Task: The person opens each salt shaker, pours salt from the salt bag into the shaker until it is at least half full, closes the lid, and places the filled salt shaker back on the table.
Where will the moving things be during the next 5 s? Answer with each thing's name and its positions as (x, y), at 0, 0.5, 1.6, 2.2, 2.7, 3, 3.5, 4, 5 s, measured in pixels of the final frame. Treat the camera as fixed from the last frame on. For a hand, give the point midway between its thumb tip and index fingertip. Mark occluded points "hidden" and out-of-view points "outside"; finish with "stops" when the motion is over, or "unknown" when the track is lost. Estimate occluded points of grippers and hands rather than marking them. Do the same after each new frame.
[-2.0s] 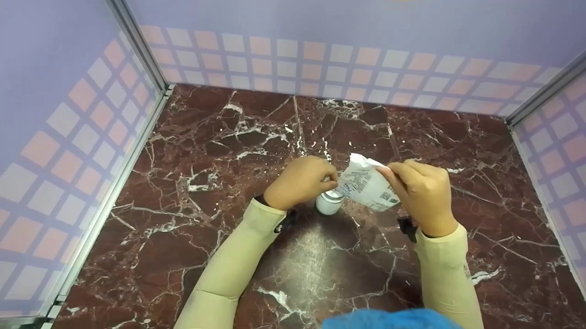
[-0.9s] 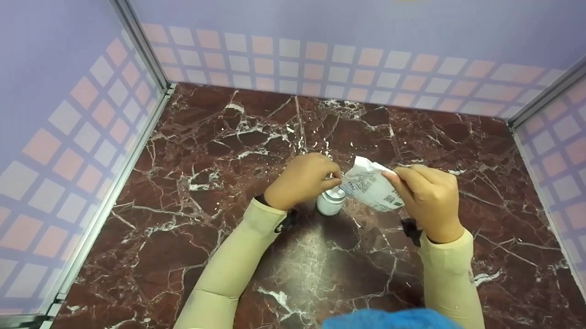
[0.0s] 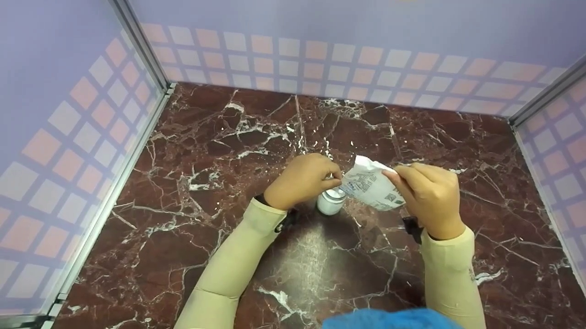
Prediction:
right hand: (387, 169) (385, 166) (379, 163) (382, 154) stops

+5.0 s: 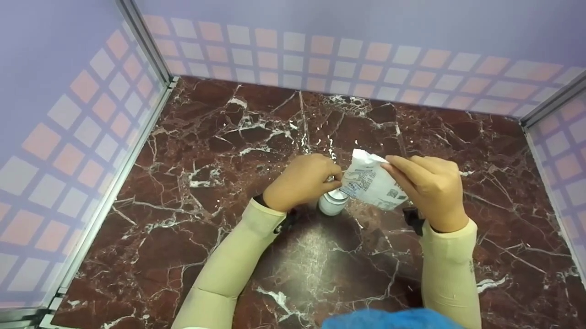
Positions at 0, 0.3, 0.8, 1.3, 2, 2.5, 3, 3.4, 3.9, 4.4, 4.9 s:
right hand: (382, 158) (384, 158) (381, 158) (380, 157) (375, 154) stops

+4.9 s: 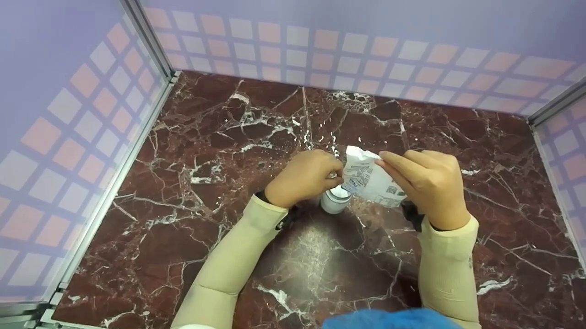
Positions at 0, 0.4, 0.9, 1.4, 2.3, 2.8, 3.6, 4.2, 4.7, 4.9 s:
right hand: (375, 155) (376, 154) (377, 155) (374, 153) (370, 149) (367, 144) (366, 145) (375, 154) (387, 161) (391, 163)

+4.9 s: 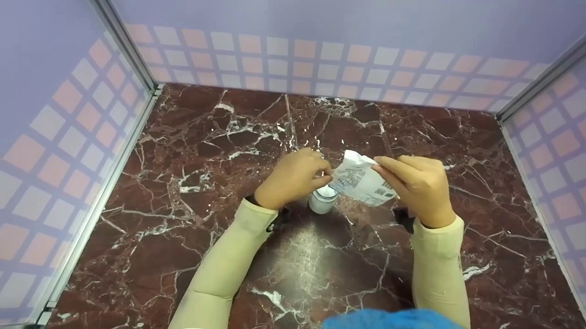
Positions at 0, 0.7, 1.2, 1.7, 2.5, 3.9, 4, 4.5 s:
white salt bag: (363, 179) (358, 178) (354, 171) (356, 171) (381, 187) (396, 216) (403, 202) (412, 168)
left hand: (327, 175) (325, 176) (323, 176) (321, 174) (342, 171) (356, 196) (348, 192) (337, 191)
right hand: (370, 160) (358, 157) (349, 145) (353, 146) (407, 178) (406, 200) (414, 185) (418, 157)

